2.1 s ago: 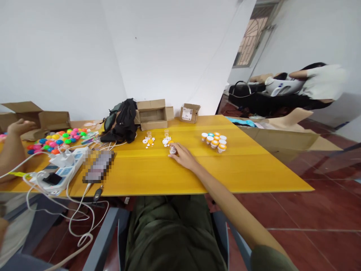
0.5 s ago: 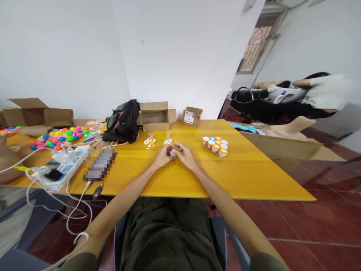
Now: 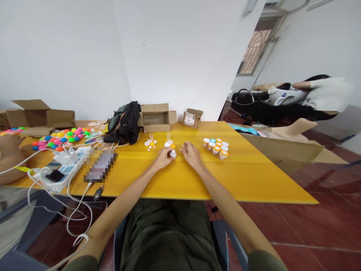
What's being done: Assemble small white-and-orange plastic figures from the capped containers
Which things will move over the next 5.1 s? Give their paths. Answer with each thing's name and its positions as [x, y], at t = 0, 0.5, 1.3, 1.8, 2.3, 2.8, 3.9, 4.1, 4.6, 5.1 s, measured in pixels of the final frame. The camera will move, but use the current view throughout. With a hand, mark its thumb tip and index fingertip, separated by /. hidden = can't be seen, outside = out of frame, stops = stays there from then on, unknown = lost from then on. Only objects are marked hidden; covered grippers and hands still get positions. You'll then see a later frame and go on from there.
clear plastic container cup: [185, 148] [186, 140] [182, 137] stops
left hand: [174, 158]/[175, 154] [173, 158]/[176, 154] [175, 153]/[175, 152] [175, 151]/[175, 152] [174, 151]/[175, 152] [173, 152]/[174, 155] [173, 150]/[173, 147] [174, 150]/[172, 148] [176, 149]/[172, 149] [178, 151]/[176, 151]
right hand: [180, 150]/[180, 145] [184, 141]/[184, 137] [178, 148]/[178, 144] [173, 156]/[173, 153] [172, 156]/[172, 153] [170, 156]/[171, 155] [172, 150]/[172, 149] [172, 150]/[172, 151] [174, 148]/[173, 149] [175, 147]/[175, 150]

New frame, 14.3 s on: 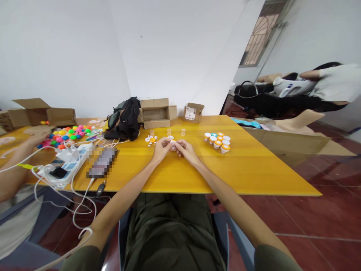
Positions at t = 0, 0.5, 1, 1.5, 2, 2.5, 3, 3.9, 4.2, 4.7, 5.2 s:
left hand: [177, 143]/[172, 144] [177, 144]/[177, 142] [176, 147]/[178, 143] [176, 146]/[178, 144] [174, 148]/[177, 144] [172, 147]/[176, 144] [175, 146]/[176, 142] [176, 145]/[179, 144] stops

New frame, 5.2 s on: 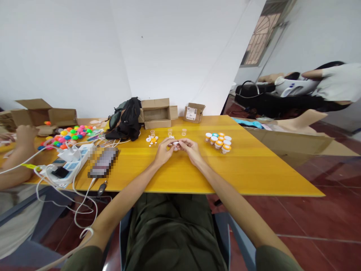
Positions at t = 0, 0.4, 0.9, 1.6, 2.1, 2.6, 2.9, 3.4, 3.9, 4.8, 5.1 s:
right hand: [177, 143]/[177, 143] [177, 144]/[178, 143] [177, 144]/[176, 145] [177, 144]/[175, 145] [176, 145]/[175, 145] [176, 144]/[175, 149] [176, 143]/[177, 151] stops

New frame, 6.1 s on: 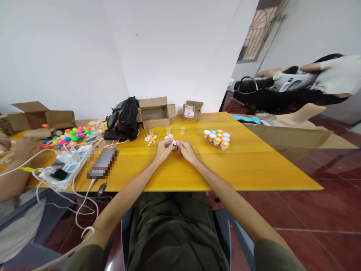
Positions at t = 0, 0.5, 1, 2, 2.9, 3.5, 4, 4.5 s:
right hand: [174, 139]/[175, 150] [172, 142]/[175, 151] [174, 141]/[176, 149] [175, 147]/[174, 146] [176, 148]/[174, 145] [176, 148]/[174, 144] [173, 145]/[173, 142] [176, 141]/[177, 142]

